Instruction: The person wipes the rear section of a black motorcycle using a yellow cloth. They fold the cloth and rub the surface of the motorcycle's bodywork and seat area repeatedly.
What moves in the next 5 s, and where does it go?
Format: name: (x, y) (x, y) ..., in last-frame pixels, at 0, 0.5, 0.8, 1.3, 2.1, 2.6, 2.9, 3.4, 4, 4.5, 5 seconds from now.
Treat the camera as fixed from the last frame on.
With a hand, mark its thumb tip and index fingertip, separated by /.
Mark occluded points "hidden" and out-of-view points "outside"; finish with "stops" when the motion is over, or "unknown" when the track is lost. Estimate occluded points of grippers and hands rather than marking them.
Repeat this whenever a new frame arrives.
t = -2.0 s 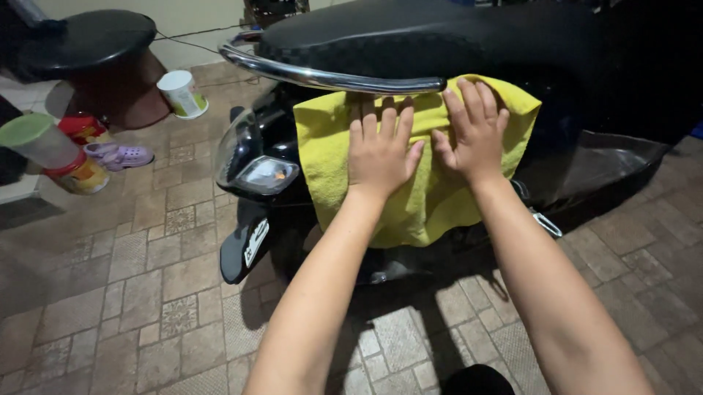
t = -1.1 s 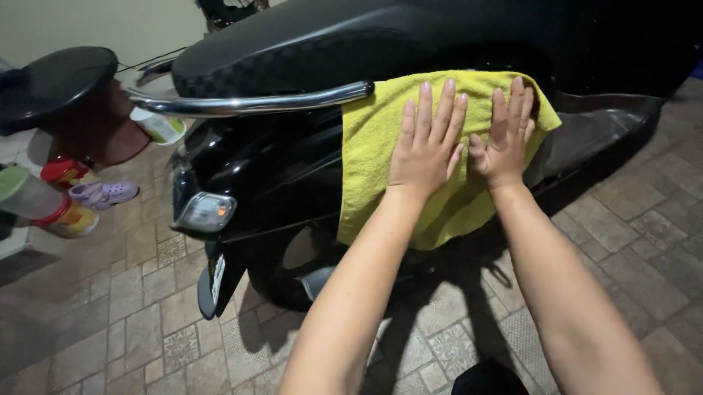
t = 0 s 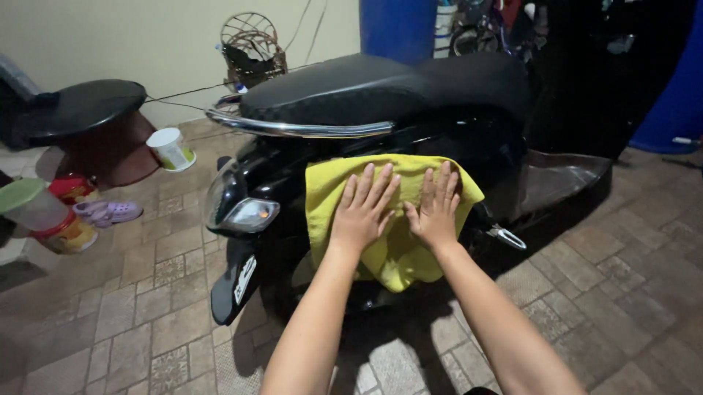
yellow cloth: (392, 217) (344, 207) (335, 199) (336, 197) (344, 193) (358, 190) (360, 186) (351, 186) (342, 162) (342, 173) (332, 64)
left hand: (396, 211)/(400, 178) (342, 199)/(332, 163) (331, 188)/(315, 153) (330, 184)/(308, 155) (340, 184)/(319, 151) (350, 188)/(328, 154) (350, 188)/(328, 155) (344, 188)/(323, 157) (318, 168)/(318, 146) (307, 151)/(309, 153) (273, 46)/(279, 50)
right hand: (404, 204)/(427, 170) (352, 191)/(364, 152) (342, 182)/(351, 141) (350, 180)/(354, 142) (355, 178)/(363, 141) (361, 178)/(366, 145) (361, 176)/(366, 144) (359, 175)/(364, 146) (366, 152)/(363, 138) (378, 160)/(379, 158) (378, 39)/(376, 36)

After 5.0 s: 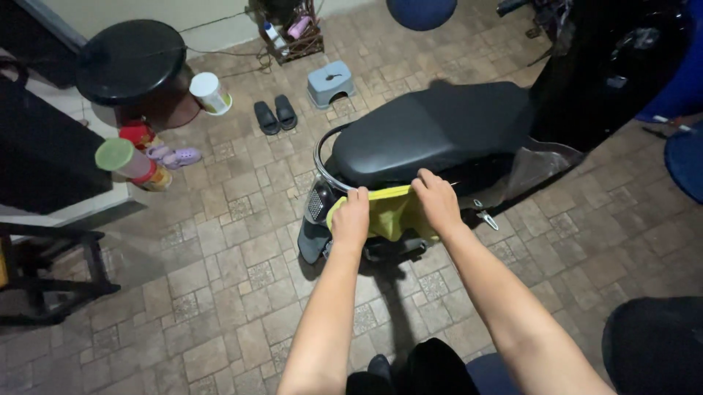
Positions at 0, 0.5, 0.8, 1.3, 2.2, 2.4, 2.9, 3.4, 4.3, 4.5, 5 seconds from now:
yellow cloth: (390, 211) (383, 199) (382, 201) (386, 200) (348, 179) (341, 179) (334, 165) (323, 155) (325, 126) (328, 123) (340, 113)
left hand: (357, 197)/(360, 197) (354, 181)/(355, 180) (351, 182)/(350, 182) (342, 183)/(343, 183) (319, 169)/(322, 145) (317, 168)/(320, 143) (301, 151)/(314, 130) (305, 130)/(321, 113) (317, 107)/(333, 92) (321, 106)/(339, 89) (337, 95)/(355, 81)
right hand: (417, 188)/(415, 185) (430, 182)/(430, 171) (434, 182)/(439, 177) (433, 178)/(431, 177) (390, 182)/(396, 176) (382, 186)/(388, 181) (373, 167)/(381, 163) (353, 169)/(356, 168) (337, 153)/(345, 151) (340, 152)/(346, 151) (343, 137)/(350, 138)

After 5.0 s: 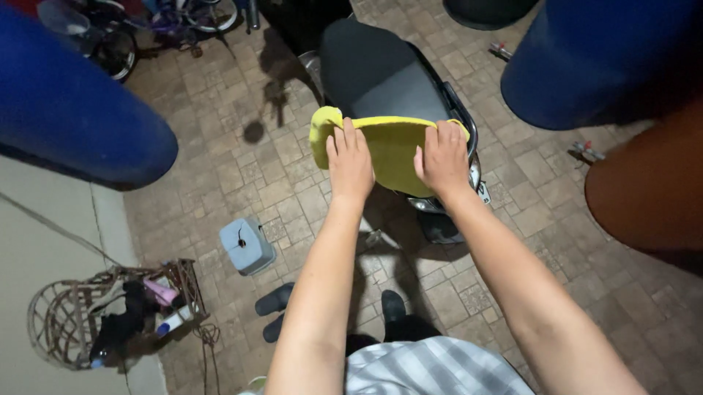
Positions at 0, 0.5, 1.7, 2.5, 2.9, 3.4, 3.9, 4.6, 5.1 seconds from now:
yellow cloth: (391, 151) (380, 148) (362, 123) (361, 94) (363, 95) (364, 93) (367, 93) (383, 73) (408, 62)
left hand: (363, 157)/(356, 129) (345, 150)/(347, 124) (329, 113)/(342, 90) (332, 82)/(348, 65) (337, 86)/(350, 68) (335, 86)/(349, 70) (339, 91)/(349, 70) (366, 71)/(367, 41) (392, 57)/(388, 44)
right hand: (420, 150)/(431, 136) (412, 145)/(419, 128) (388, 132)/(401, 115) (381, 111)/(395, 96) (381, 111)/(393, 98) (379, 110)/(393, 98) (382, 110)/(394, 99) (400, 81)/(412, 70) (422, 65)/(448, 43)

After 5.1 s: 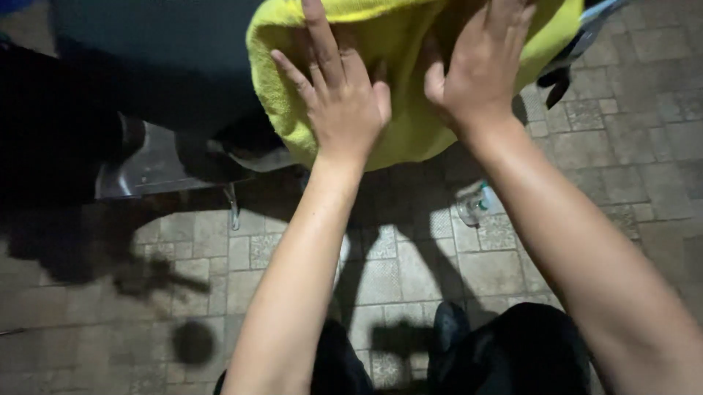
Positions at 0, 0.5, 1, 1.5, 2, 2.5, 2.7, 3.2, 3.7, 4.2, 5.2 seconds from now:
yellow cloth: (409, 75) (414, 46) (424, 67) (410, 59) outside (373, 36) (364, 44) (384, 46) (410, 42) (381, 29) (392, 30)
left hand: (369, 80)/(349, 61) (393, 86)/(373, 76) (410, 92)/(382, 59) (389, 80)/(363, 41) outside (358, 26)/outside (347, 29)/outside (373, 38)/outside (410, 32)/outside (363, 18)/outside (382, 31)/outside
right hand: (436, 59)/outside (424, 65)/outside (448, 92)/(483, 39) (442, 79)/(476, 28) outside (399, 19)/outside (391, 16)/outside (393, 25)/outside (416, 29)/outside (378, 13)/outside (405, 26)/outside

